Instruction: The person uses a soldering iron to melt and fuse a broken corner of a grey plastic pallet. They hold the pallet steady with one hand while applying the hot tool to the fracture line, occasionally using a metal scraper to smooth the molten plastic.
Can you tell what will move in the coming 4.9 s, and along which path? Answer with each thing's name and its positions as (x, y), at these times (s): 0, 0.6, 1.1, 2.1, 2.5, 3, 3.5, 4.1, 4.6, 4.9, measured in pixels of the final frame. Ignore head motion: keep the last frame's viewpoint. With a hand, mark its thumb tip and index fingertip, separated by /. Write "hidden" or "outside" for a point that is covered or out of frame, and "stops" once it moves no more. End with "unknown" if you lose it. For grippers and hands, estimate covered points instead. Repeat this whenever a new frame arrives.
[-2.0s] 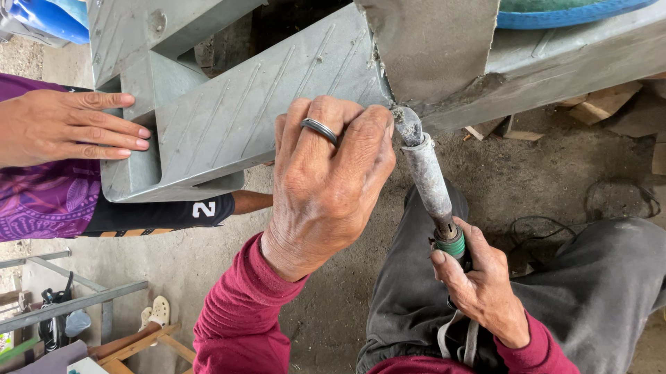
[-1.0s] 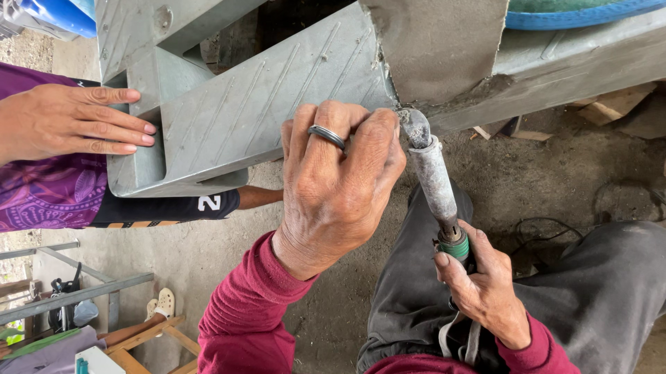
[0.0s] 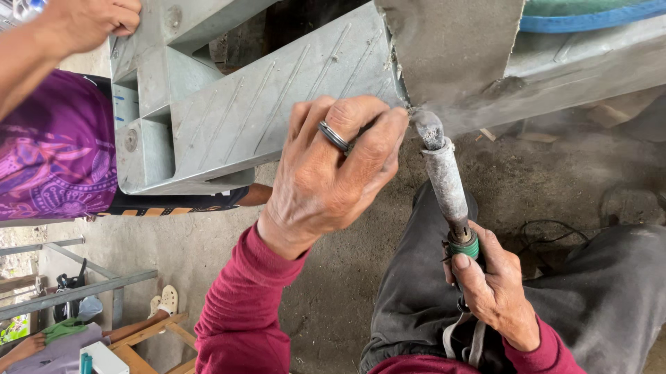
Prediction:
small grey plastic scrap: hidden (403, 113) (403, 110) (389, 119) (387, 123) (385, 122) (385, 116) (390, 114) stops
left hand: (393, 137)/(402, 112) (391, 130)/(395, 117) (388, 128)/(394, 107) (379, 126)/(376, 115) (376, 127)/(376, 117) (381, 131)/(377, 116) (378, 127)/(373, 113) (380, 127)/(375, 116) (382, 130)/(381, 117) (383, 132)/(382, 119)
right hand: (457, 254)/(453, 223) (455, 255)/(453, 222) (455, 253)/(459, 220) (448, 262)/(451, 227) (448, 266)/(448, 231) (446, 265)/(450, 229) (446, 266)/(455, 228) (456, 267)/(459, 235) (455, 265)/(455, 232) (452, 266)/(456, 230)

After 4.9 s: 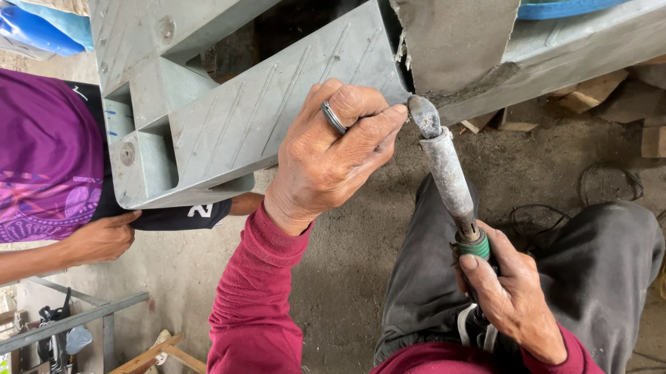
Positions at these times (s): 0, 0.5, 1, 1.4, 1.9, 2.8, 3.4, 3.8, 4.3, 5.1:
soldering iron with green and black handle: (461, 208) (461, 210) (460, 209) (467, 201) (478, 189) (479, 201) (478, 193) (477, 196) (484, 197) (474, 202)
small grey plastic scrap: (410, 113) (409, 120) (399, 128) (346, 51) (369, 61) (368, 60) (372, 66) (372, 66) (382, 75) (394, 89)
left hand: (398, 128)/(403, 113) (396, 125)/(400, 114) (393, 127)/(388, 120) (353, 66)/(338, 62) (370, 71)/(354, 63) (370, 72)/(354, 71) (375, 77)/(361, 68) (375, 76)/(360, 78) (382, 89)/(366, 82) (380, 97)/(382, 82)
right hand: (466, 257)/(464, 222) (464, 255)/(464, 220) (462, 251)/(460, 217) (472, 238)/(473, 209) (488, 219)/(495, 190) (484, 236)/(493, 205) (482, 230)/(487, 201) (480, 237)/(483, 204) (485, 233)/(486, 204) (479, 239)/(476, 210)

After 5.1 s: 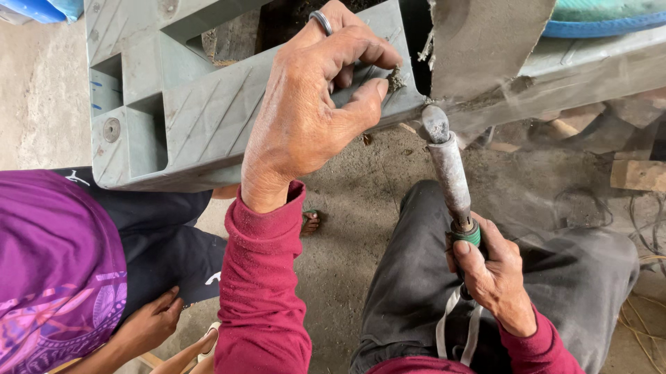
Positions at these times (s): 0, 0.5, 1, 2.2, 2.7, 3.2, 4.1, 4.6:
soldering iron with green and black handle: (458, 204) (468, 229) (491, 245) (453, 207) (455, 212) (503, 228) (487, 206) (483, 203)
left hand: (381, 86)/(385, 71) (409, 92)/(381, 41) (263, 296)/(195, 240) (473, 43)/outside (479, 41)/(461, 11) (456, 65)/(450, 1) (485, 34)/(458, 22) (483, 36)/(447, 45)
right hand: (459, 240)/(459, 212) (463, 276)/(469, 240) (480, 291)/(491, 250) (451, 256)/(488, 224) (450, 259)/(489, 221) (491, 286)/(492, 246) (519, 253)/(471, 244) (510, 247)/(472, 226)

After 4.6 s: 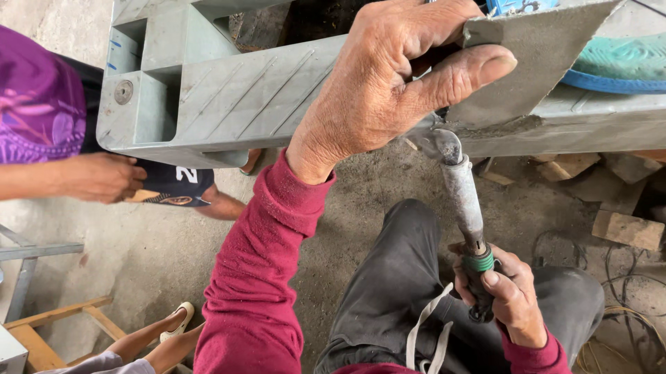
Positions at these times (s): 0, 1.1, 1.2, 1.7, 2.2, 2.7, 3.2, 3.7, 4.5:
soldering iron with green and black handle: (471, 229) (456, 226) (457, 225) (469, 226) (456, 225) (470, 225) (450, 227) (455, 224) (519, 266)
left hand: (504, 72)/(466, 73) (509, 82)/(459, 78) (509, 82)/(463, 75) (503, 78)/(446, 79) (496, 83)/(453, 83) (495, 84)/(449, 86) (495, 86)/(451, 87) (500, 84)/(443, 88) (435, 56)/(442, 33)
right hand: (489, 276)/(457, 249) (468, 271)/(446, 248) (469, 271)/(446, 248) (479, 270)/(448, 246) (472, 267)/(447, 249) (479, 267)/(454, 246) (462, 266)/(442, 248) (467, 268)/(441, 247) (508, 309)/(487, 279)

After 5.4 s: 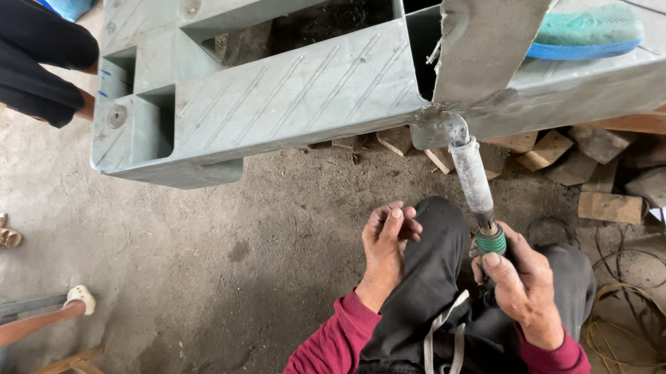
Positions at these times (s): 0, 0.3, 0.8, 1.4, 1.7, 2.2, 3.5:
soldering iron with green and black handle: (482, 210) (479, 210) (473, 210) (460, 206) (432, 204) stops
left hand: (396, 214)/(402, 207) (402, 216)/(412, 213) (361, 13)/outside (365, 13)/outside (373, 7)/(373, 7) (372, 6)/(374, 5) (375, 11)/(374, 14)
right hand: (490, 256)/(485, 225) (493, 253)/(488, 222) (482, 248)/(484, 218) (461, 244)/(458, 215) (437, 244)/(437, 217) (435, 240)/(431, 215) (440, 244)/(432, 219)

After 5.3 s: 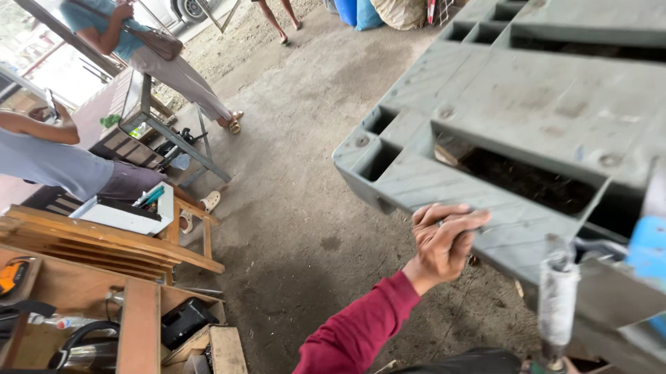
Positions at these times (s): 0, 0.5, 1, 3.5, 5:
left hand: (475, 235)/(482, 221) (575, 219)/(560, 188) (89, 194)/outside (423, 130)/(397, 111) outside

